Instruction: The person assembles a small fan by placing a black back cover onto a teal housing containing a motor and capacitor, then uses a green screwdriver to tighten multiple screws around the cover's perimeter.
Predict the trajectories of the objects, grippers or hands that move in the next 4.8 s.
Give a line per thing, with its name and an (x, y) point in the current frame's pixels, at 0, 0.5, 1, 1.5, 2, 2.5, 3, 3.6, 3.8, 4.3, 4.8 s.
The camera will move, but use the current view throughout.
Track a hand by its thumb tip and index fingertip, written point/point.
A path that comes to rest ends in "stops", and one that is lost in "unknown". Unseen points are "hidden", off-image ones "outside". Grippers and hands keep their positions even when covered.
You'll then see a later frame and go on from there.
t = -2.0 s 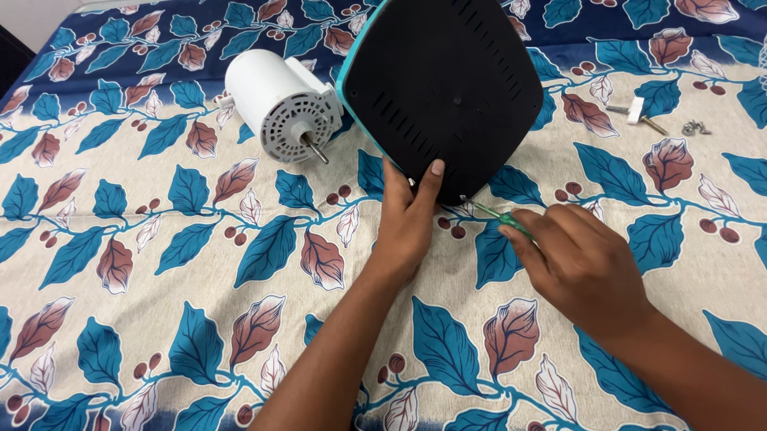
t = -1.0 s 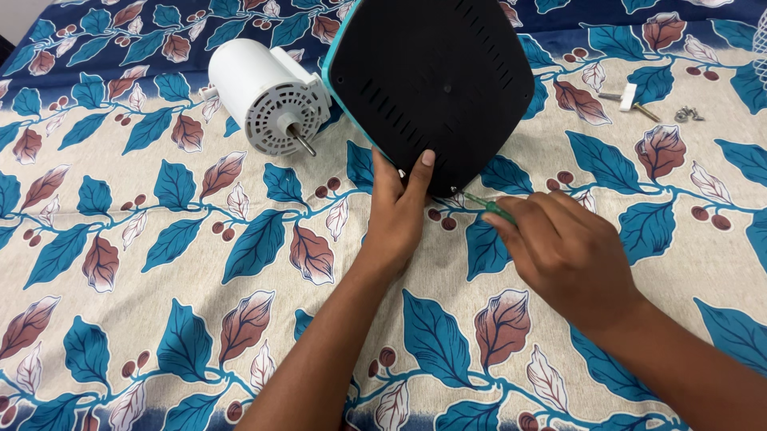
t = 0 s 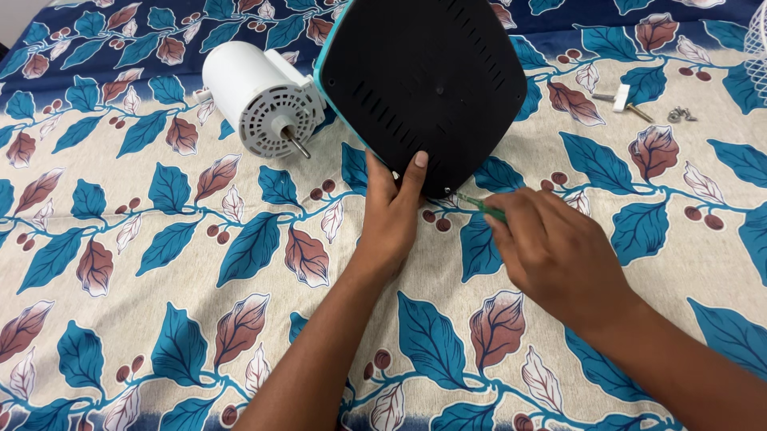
right hand: (489, 225)/(500, 209) (494, 217)/(499, 199) (478, 222)/(500, 203) (475, 219)/(506, 210) (476, 228)/(503, 214) (480, 220)/(506, 208) (489, 214)/(502, 202) (488, 213)/(501, 200) (483, 225)/(503, 208) (485, 222)/(497, 207) (472, 224)/(490, 205)

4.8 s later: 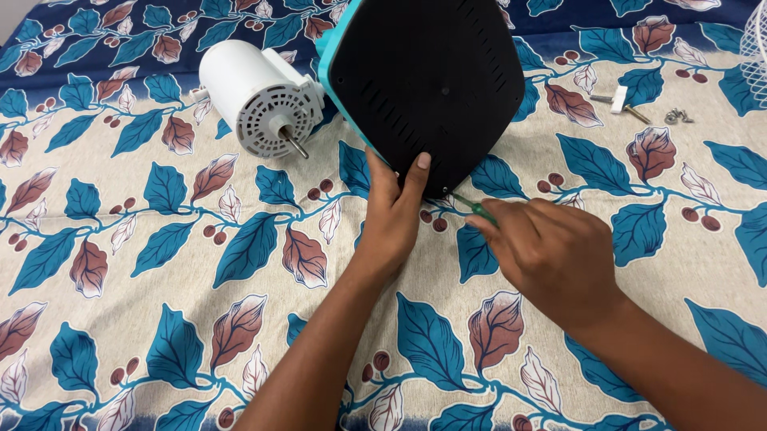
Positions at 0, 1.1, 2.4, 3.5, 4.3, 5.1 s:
teal fan base with black cover: (423, 86) (422, 84) (446, 66) (440, 71) stops
green screwdriver: (481, 211) (485, 209) (518, 201) (501, 199) (496, 201) (502, 197)
small silver screw: (445, 189) (444, 189) (454, 176) (449, 179) stops
left hand: (423, 156)/(394, 125) (418, 152)/(386, 124) (446, 187)/(427, 154) (439, 183)/(433, 173) stops
right hand: (472, 226)/(490, 208) (484, 221)/(495, 205) (512, 210)/(507, 195) (503, 212)/(495, 184) (495, 207)/(484, 197) (506, 212)/(498, 186)

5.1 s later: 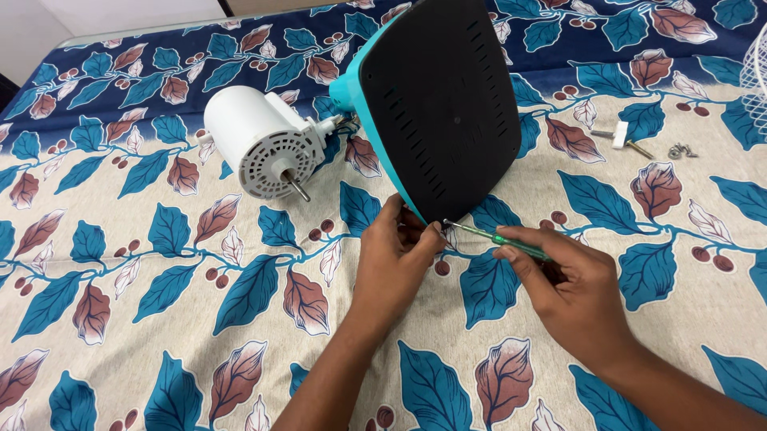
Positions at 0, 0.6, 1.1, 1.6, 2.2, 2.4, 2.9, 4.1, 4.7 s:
green screwdriver: (505, 242) (502, 239) (496, 242) (462, 232) (465, 236) (465, 238) (490, 248) (508, 241) (495, 242)
left hand: (437, 227)/(428, 217) (435, 227)/(426, 217) (437, 224)/(428, 212) (434, 224)/(431, 219) (431, 226)/(427, 225) (432, 226)/(427, 227) (431, 226)/(428, 224) (433, 218)/(416, 195) (434, 212)/(428, 219)
right hand: (509, 258)/(501, 231) (509, 256)/(498, 229) (503, 258)/(493, 231) (513, 250)/(477, 223) (476, 254)/(475, 237) (475, 253)/(472, 237) (474, 251)/(471, 237) (496, 250)/(488, 227) (486, 251)/(476, 227)

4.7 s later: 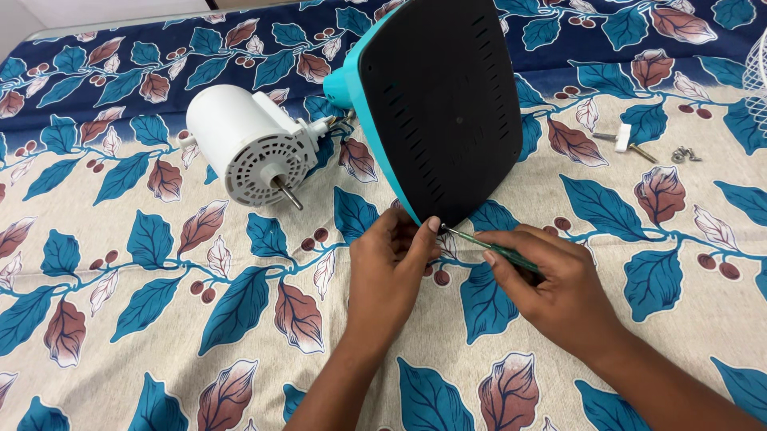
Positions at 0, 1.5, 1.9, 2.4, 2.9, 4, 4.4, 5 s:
teal fan base with black cover: (436, 114) (432, 111) (428, 111) (429, 112) (428, 115) (427, 115) (429, 127) (418, 116)
green screwdriver: (499, 251) (496, 247) (495, 251) (494, 248) (472, 246) (554, 218) (706, 206) (689, 172)
left hand: (435, 221)/(428, 227) (431, 221)/(419, 241) (431, 220)/(419, 240) (430, 220)/(420, 240) (434, 222)/(420, 240) (430, 224)/(404, 217) (430, 208)/(367, 164) (445, 198)/(399, 174)
right hand: (489, 262)/(479, 237) (480, 247)/(473, 240) (484, 260)/(477, 244) (484, 257)/(477, 241) (478, 260)/(471, 241) (544, 224)/(540, 226) (672, 240)/(699, 199) (684, 187)/(673, 168)

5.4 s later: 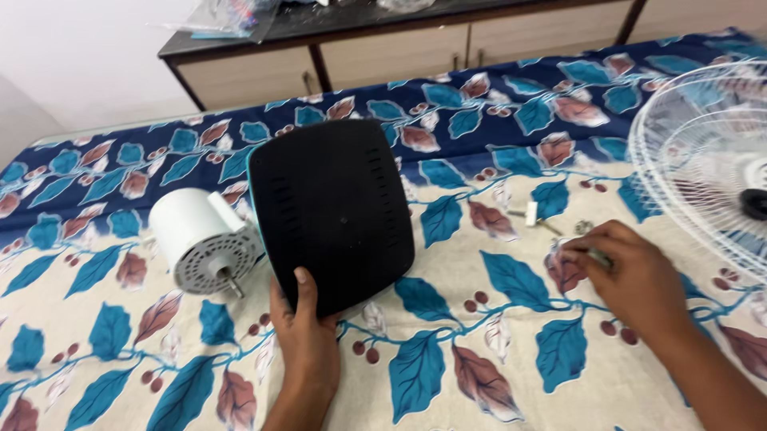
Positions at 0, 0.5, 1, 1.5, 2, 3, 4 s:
teal fan base with black cover: (331, 215) (290, 207) (282, 205) (289, 204) (321, 205) (330, 201) (332, 199)
green screwdriver: (596, 256) (603, 252) (615, 256) (613, 250) (460, 255) (447, 259) (450, 252)
small silver screw: hidden (553, 243) (553, 243) (546, 246) (417, 252) (409, 251) (408, 254)
left hand: (299, 270)/(296, 253) (257, 273)/(291, 250) (255, 271)/(290, 245) (296, 267)/(317, 248) (315, 265)/(318, 248) (324, 258)/(329, 245) (332, 262)/(330, 248)
right hand: (575, 261)/(568, 246) (588, 254)/(587, 245) (589, 258)/(589, 246) (557, 253)/(557, 246) (415, 260)/(416, 251) (413, 263)/(409, 250) (420, 254)/(430, 231)

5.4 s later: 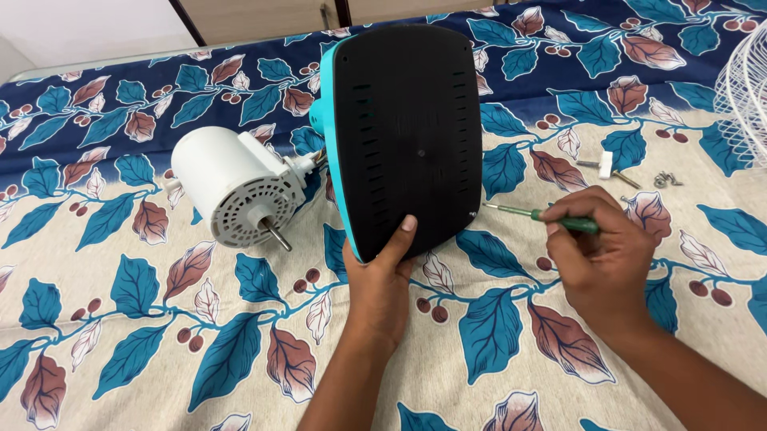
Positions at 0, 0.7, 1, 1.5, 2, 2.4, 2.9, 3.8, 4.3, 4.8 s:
green screwdriver: (546, 218) (540, 219) (541, 220) (537, 222) (532, 229) (528, 230) (522, 228) (523, 223) (525, 214) (519, 218)
right hand: (552, 226)/(548, 219) (545, 226)/(538, 220) (545, 226)/(538, 220) (539, 228)/(535, 222) (534, 227)/(531, 214) (530, 238)/(529, 230) (522, 239)/(526, 220) (523, 234)/(541, 215) (526, 223)/(522, 209) (527, 227)/(517, 215)

